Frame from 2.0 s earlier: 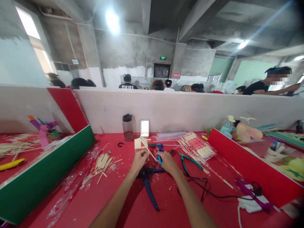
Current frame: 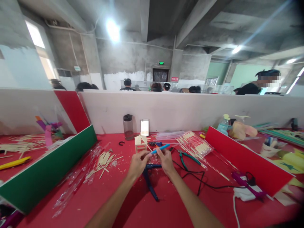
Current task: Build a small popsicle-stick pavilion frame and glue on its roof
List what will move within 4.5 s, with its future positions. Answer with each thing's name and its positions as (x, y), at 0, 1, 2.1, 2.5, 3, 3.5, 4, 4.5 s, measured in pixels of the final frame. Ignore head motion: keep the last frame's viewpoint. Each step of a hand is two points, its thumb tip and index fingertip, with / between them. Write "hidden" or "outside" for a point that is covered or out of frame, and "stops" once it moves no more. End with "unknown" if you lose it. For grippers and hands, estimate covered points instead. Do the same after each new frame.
light blue pen: (161, 149) (157, 153) (157, 156) stops
dark blue cutting pliers: (147, 175) (147, 175) (153, 164) (166, 144) (160, 133) (162, 138) (160, 145) (161, 147)
left hand: (151, 154)/(152, 155) (139, 150)/(141, 151) (134, 147)/(135, 153) (141, 151)/(140, 158) (145, 155)/(144, 163) (147, 158)/(146, 165) stops
right hand: (157, 148)/(154, 151) (161, 156)/(162, 157) (149, 165)/(147, 157) (167, 142)/(162, 141) (161, 127)/(157, 133) (158, 142)/(157, 140) (162, 151)/(161, 146) (164, 151)/(162, 149)

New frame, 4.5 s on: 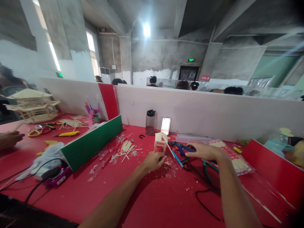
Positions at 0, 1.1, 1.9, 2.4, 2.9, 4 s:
left hand: (166, 157)/(164, 162) (165, 157)/(163, 162) (166, 158)/(164, 162) (166, 157)/(164, 161) (166, 155)/(163, 162) (173, 147)/(171, 150)

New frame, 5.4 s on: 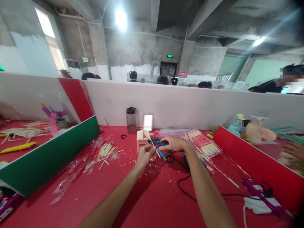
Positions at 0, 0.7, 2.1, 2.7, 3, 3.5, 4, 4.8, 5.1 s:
dark blue cutting pliers: (159, 144) (158, 144) (156, 144) (153, 144) (152, 144) (151, 145) (152, 148) (153, 152) (153, 153)
long thin wooden stick: (154, 148) (154, 148) (150, 150) (149, 152) (149, 152) (148, 152) (148, 155) (149, 159) (150, 160)
left hand: (158, 147)/(156, 151) (157, 146)/(155, 151) (152, 148)/(143, 136) (151, 148)/(147, 135) (150, 147)/(146, 135) (149, 148)/(146, 136) (149, 151)/(148, 140) (153, 156)/(151, 144) (153, 157)/(151, 145)
right hand: (159, 149)/(160, 147) (159, 149)/(160, 148) (157, 149)/(159, 148) (154, 150)/(154, 147) (154, 150)/(154, 148) (151, 150)/(155, 150) (151, 152)/(151, 153) (154, 154)/(157, 157) (154, 154)/(159, 159)

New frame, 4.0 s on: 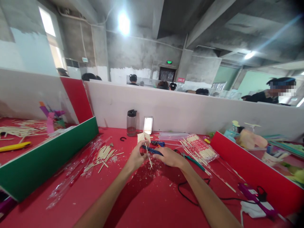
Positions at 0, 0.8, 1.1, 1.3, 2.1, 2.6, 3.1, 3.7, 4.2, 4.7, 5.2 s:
dark blue cutting pliers: (154, 151) (154, 155) (154, 156) (155, 157) (157, 168) (159, 173) stops
long thin wooden stick: (149, 158) (150, 162) (151, 163) (151, 163) (145, 174) stops
short wooden stick piece: hidden hidden hidden hidden (148, 151) (148, 149) (150, 145) (151, 145) (153, 145) (153, 142) (149, 139)
left hand: (150, 154)/(149, 143) (154, 159)/(152, 148) (154, 160)/(152, 149) (154, 161)/(153, 149) (150, 158)/(152, 153) (149, 155)/(152, 149) (149, 150)/(150, 147) (149, 149)/(148, 151) (150, 151)/(148, 154) (139, 144)/(136, 150) (145, 144)/(142, 130)
right hand: (153, 155)/(152, 156) (155, 157)/(158, 160) (155, 158)/(159, 162) (155, 158)/(159, 163) (157, 171)/(162, 164) (153, 153)/(152, 154) (149, 148)/(148, 151) (150, 147)/(149, 148) (151, 147)/(150, 148) (154, 146)/(153, 145) (151, 142)/(149, 142)

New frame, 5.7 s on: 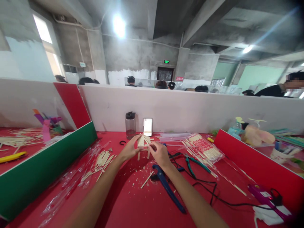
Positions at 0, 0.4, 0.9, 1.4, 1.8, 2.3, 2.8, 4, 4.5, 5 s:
left hand: (143, 147)/(143, 134) (143, 147)/(143, 135) (144, 147)/(143, 135) (143, 147)/(142, 135) (144, 147)/(143, 135) (144, 148)/(143, 136) (144, 148)/(143, 135) (138, 146)/(139, 140) (140, 144)/(141, 141) (141, 142)/(143, 140)
right hand: (149, 146)/(148, 147) (150, 145)/(150, 146) (150, 146)/(149, 143) (150, 146)/(149, 143) (150, 147)/(147, 144) (151, 147)/(147, 146) (150, 147)/(148, 145) (153, 144)/(151, 143) (156, 142)/(154, 141) (157, 143)/(156, 141)

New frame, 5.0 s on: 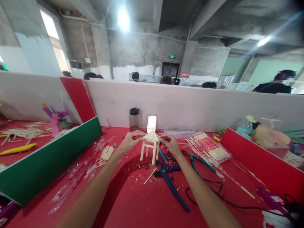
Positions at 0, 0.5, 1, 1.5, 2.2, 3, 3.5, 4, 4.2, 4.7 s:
left hand: (145, 138)/(147, 136) (144, 138)/(145, 132) (142, 139)/(145, 133) (144, 142)/(145, 132) (144, 142)/(143, 131) (145, 141)/(143, 135) (143, 141)/(140, 137) (147, 142)/(145, 135) (145, 142)/(145, 136) (146, 144)/(142, 132)
right hand: (161, 139)/(160, 138) (160, 137)/(159, 137) (155, 143)/(154, 140) (153, 144)/(154, 138) (153, 143)/(156, 135) stops

